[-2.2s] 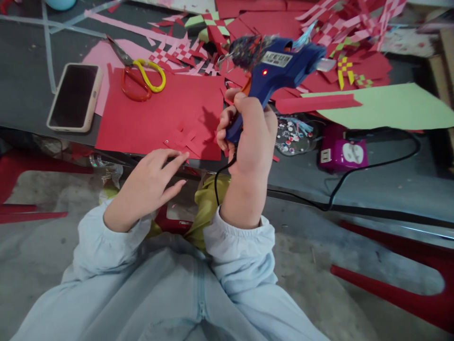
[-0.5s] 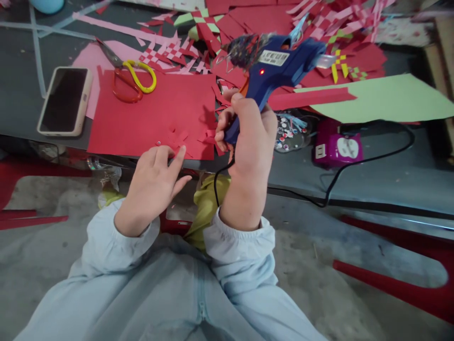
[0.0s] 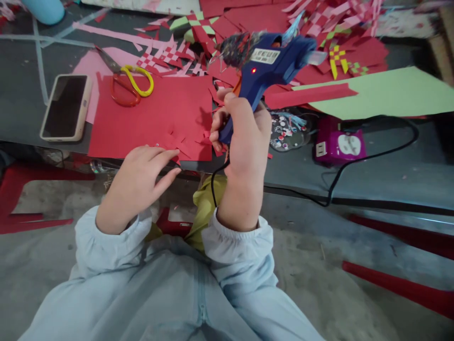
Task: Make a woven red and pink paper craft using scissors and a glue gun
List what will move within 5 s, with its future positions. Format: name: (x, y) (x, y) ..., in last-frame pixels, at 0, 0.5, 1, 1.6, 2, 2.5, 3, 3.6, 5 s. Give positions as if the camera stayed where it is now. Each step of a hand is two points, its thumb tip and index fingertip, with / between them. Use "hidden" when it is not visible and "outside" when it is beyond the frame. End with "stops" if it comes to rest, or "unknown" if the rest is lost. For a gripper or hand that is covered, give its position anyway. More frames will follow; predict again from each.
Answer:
blue hot glue gun: (262, 69) (259, 68) (256, 68) (254, 69) (264, 77) (236, 147) (226, 159) (226, 161) (222, 156)
left hand: (179, 173)/(178, 156) (186, 177)/(192, 157) (184, 175)/(189, 155) (182, 168)/(184, 152) (181, 155)/(182, 149) (178, 147)/(177, 142) (176, 145)/(175, 145) (175, 148)/(176, 146) (174, 149)/(177, 146)
right hand: (225, 91)/(222, 99) (224, 87)/(222, 95) (222, 82)/(217, 98) (224, 74)/(215, 99) (228, 102)/(224, 108) (225, 168)/(225, 171) (217, 172)/(222, 183) (217, 175)/(229, 193) (213, 170)/(225, 185)

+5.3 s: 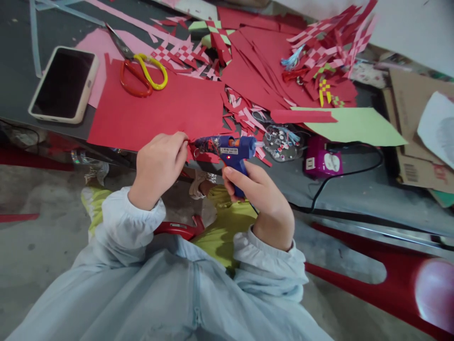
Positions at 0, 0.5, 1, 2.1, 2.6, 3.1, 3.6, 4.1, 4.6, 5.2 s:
blue hot glue gun: (230, 155) (230, 158) (233, 160) (251, 155) (276, 138) (275, 137) (275, 137) (274, 138) (269, 133) (300, 85)
left hand: (185, 145)/(185, 144) (186, 146)/(185, 143) (186, 145)/(185, 142) (185, 146)/(184, 142) (194, 161)/(192, 149) (193, 162)/(192, 150) (195, 163)/(191, 147) (194, 164)/(192, 150) (193, 171)/(193, 155) (195, 170)/(193, 152)
right hand: (220, 169)/(229, 187) (221, 171)/(233, 193) (225, 173)/(236, 194) (240, 166)/(236, 177) (261, 149)/(248, 163) (259, 150)/(249, 163) (259, 150)/(247, 163) (260, 151)/(246, 161) (253, 146)/(242, 157) (296, 80)/(245, 104)

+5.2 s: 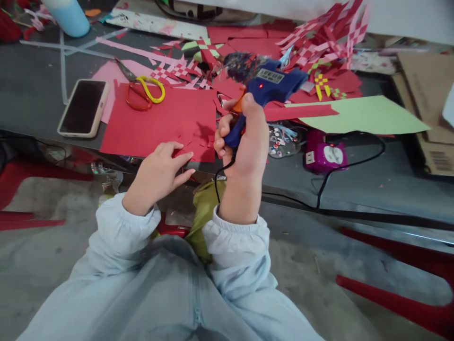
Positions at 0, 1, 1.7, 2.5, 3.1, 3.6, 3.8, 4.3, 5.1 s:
blue hot glue gun: (266, 87) (272, 87) (276, 89) (281, 89) stops
left hand: (192, 171)/(190, 155) (195, 170)/(195, 152) (197, 182)/(200, 152) (195, 176)/(197, 154) (194, 179)/(203, 158) (193, 172)/(194, 149) (194, 172)/(195, 151) (195, 176)/(198, 144) (192, 175)/(197, 143)
right hand: (259, 84)/(226, 108) (275, 77)/(229, 107) (275, 82)/(235, 108) (276, 82)/(239, 109) (273, 84)/(240, 109) (267, 92)/(244, 108) (267, 89)/(244, 109) (262, 95)/(242, 109) (265, 89)/(242, 108)

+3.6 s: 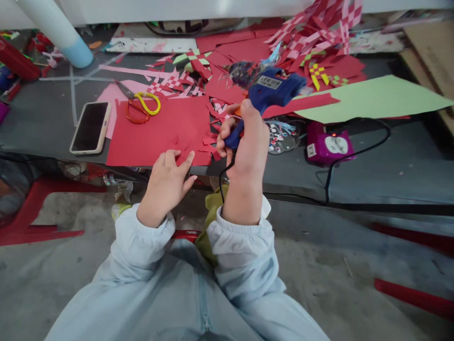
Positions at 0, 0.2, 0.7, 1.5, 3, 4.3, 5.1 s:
blue hot glue gun: (265, 92) (266, 92) (264, 93) (264, 92) (260, 95) (259, 95) (187, 111)
small red woven paper piece: (188, 154) (188, 155) (188, 154) (187, 155) (169, 158) (153, 164) (138, 165)
left hand: (192, 176)/(192, 154) (193, 176)/(194, 156) (195, 180)/(195, 149) (192, 179)/(193, 148) (181, 186)/(182, 165) (147, 173)/(151, 162) (131, 168)/(136, 160)
right hand: (247, 95)/(229, 112) (247, 93)/(229, 113) (245, 98)/(228, 113) (246, 92)/(227, 113) (246, 91)/(225, 117) (241, 93)/(225, 117) (174, 120)/(172, 137)

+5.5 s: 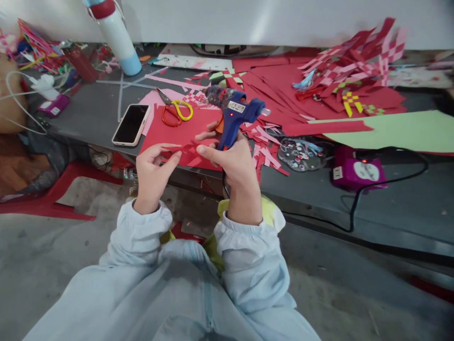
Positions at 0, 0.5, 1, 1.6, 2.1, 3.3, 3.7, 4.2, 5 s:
blue hot glue gun: (233, 113) (223, 122) (209, 132) (213, 131) (221, 128) (260, 120) (261, 120) (255, 121) (248, 122)
small red woven paper piece: (186, 153) (189, 159) (187, 171) (191, 174) (196, 170) (194, 156) (200, 156) (202, 158) (204, 160)
left hand: (181, 153)/(180, 147) (193, 160)/(187, 157) (183, 160)/(178, 159) (153, 158)/(153, 157) (188, 194)/(188, 181) (170, 158)/(182, 148) (190, 190)/(193, 188) (202, 171)/(203, 159) (201, 166)/(198, 164)
right hand: (195, 147)/(210, 130) (195, 161)/(205, 145) (195, 173)/(199, 154) (197, 172)/(203, 156) (201, 168)/(207, 152) (227, 142)/(234, 140) (230, 142)/(235, 141) (225, 142)/(231, 141) (220, 141)/(226, 143)

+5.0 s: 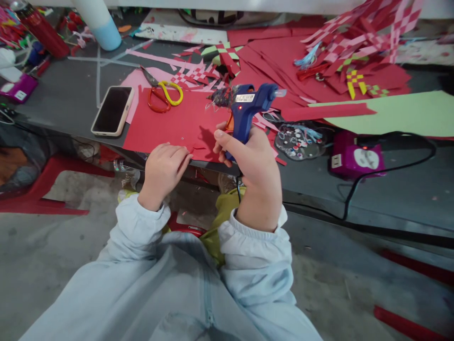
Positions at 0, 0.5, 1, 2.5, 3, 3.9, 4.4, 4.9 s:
blue hot glue gun: (243, 106) (232, 133) (224, 152) (220, 152) (224, 152) (253, 133) (251, 128) (241, 126)
left hand: (192, 158)/(189, 156) (188, 146)/(186, 150) (187, 146)/(186, 150) (186, 148)/(185, 150) (186, 148)/(185, 151) (186, 152)/(186, 149) (186, 159)/(190, 151) (189, 164)/(193, 154)
right hand: (212, 129)/(218, 132) (221, 143)/(223, 160) (223, 158)/(222, 178) (214, 160)/(225, 182) (219, 159)/(230, 181) (246, 139)/(241, 160) (244, 137)/(236, 157) (236, 134)/(228, 155)

